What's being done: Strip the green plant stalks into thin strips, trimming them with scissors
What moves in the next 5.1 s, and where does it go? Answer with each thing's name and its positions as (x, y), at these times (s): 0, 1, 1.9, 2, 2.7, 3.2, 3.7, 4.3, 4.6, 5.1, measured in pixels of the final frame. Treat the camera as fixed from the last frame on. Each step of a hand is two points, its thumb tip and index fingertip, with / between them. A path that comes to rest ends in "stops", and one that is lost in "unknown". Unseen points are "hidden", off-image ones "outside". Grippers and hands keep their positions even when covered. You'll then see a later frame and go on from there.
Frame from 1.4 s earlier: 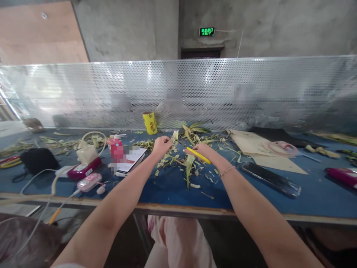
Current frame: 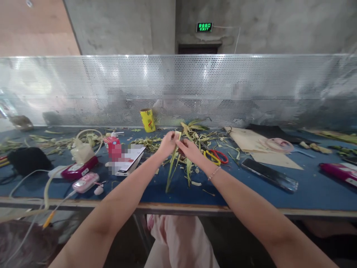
pale green plant stalk: (175, 155) (191, 160) (191, 160) (190, 160) (188, 161) (187, 161) (187, 161) (186, 162) stops
right hand: (177, 140)/(179, 147) (185, 141)/(183, 143) (184, 141)/(185, 140) (183, 140)/(185, 141) (182, 143)/(185, 143) (182, 144)/(186, 143) stops

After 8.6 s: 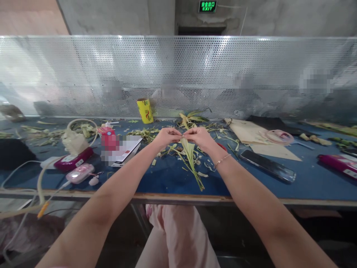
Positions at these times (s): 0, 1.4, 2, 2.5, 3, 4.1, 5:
scissors with yellow and red handles: (218, 146) (218, 146) (209, 145) (207, 143) (196, 135) (186, 142) (187, 142)
pale green plant stalk: (189, 153) (192, 152) (186, 144) (183, 141) (169, 114) (175, 118) (179, 125)
left hand: (183, 138)/(181, 135) (182, 143)/(181, 140) (175, 139)/(176, 137) (172, 141)/(173, 139) (165, 125)/(163, 125) (172, 130)/(167, 130) (175, 134)/(172, 132)
right hand: (181, 137)/(184, 135) (184, 138)/(180, 134) (208, 147)/(209, 147) (207, 144)/(209, 145) (192, 138)/(199, 133) (181, 141)/(187, 141) (182, 144)/(188, 142)

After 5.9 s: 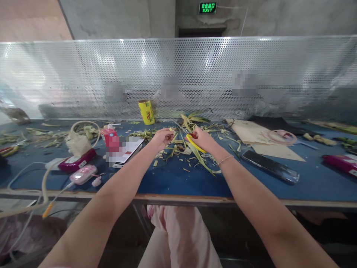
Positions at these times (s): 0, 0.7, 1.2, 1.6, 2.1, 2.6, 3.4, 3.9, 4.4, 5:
scissors with yellow and red handles: (189, 136) (190, 131) (187, 130) (189, 129) (190, 127) (195, 128) (192, 130) (192, 130) (193, 132) (189, 142)
pale green plant stalk: (178, 132) (179, 132) (182, 135) (182, 135) (183, 136) (185, 135) (184, 136) (184, 139) (178, 131) (177, 129)
left hand: (174, 133)/(173, 130) (178, 132)/(175, 132) (181, 134)/(180, 132) (182, 134)/(180, 132) (184, 134)/(180, 133) (184, 133)/(180, 132) (185, 137)/(183, 136) (185, 141)/(184, 140) (175, 130)/(174, 130) (175, 129)/(173, 128)
right hand: (186, 138)/(194, 137) (187, 136)/(193, 132) (181, 133)/(188, 127) (182, 131)/(189, 126) (183, 130)/(189, 126) (185, 130)/(189, 129) (183, 130)/(191, 131) (182, 133)/(192, 131) (186, 133)/(191, 130) (180, 142)/(187, 142)

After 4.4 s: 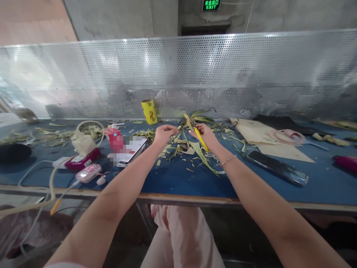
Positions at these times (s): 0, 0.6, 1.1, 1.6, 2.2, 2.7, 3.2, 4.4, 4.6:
scissors with yellow and red handles: (197, 132) (192, 141) (192, 141) (193, 139) (201, 142) (206, 148) stops
left hand: (178, 130)/(177, 130) (178, 129)/(177, 127) (179, 130)/(177, 128) (178, 128)/(173, 129) (179, 129)/(177, 126) (186, 137)/(178, 134) (180, 137)/(177, 134) (180, 136)/(182, 137) (179, 128)/(182, 138)
right hand: (189, 133)/(194, 129) (183, 141)/(190, 141) (184, 140)/(190, 142) (186, 139)/(195, 143) (202, 137)/(203, 134) (185, 138)/(182, 136) (188, 137)/(186, 138) (192, 130)/(190, 129) (193, 129)/(191, 128)

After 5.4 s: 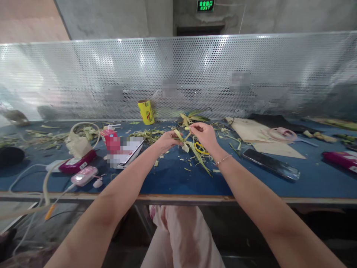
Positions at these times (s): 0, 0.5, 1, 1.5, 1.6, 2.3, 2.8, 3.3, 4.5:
pale green plant stalk: (180, 134) (179, 131) (180, 129) (178, 127) (178, 128) (179, 132) (182, 133) (183, 132) (177, 127)
left hand: (184, 145)/(183, 136) (184, 136)/(183, 134) (179, 130)/(181, 138) (173, 125)/(175, 140) (175, 127)/(177, 140) (179, 137)/(177, 140) (181, 139)/(177, 142) (183, 136)/(183, 141) (172, 120)/(179, 133)
right hand: (191, 128)/(190, 128) (191, 127)/(190, 127) (195, 122)/(195, 122) (195, 122)/(195, 122) (194, 123)/(195, 122) (193, 123)/(192, 124) (188, 130)/(185, 131) (190, 129)/(188, 130) (186, 129)/(186, 129)

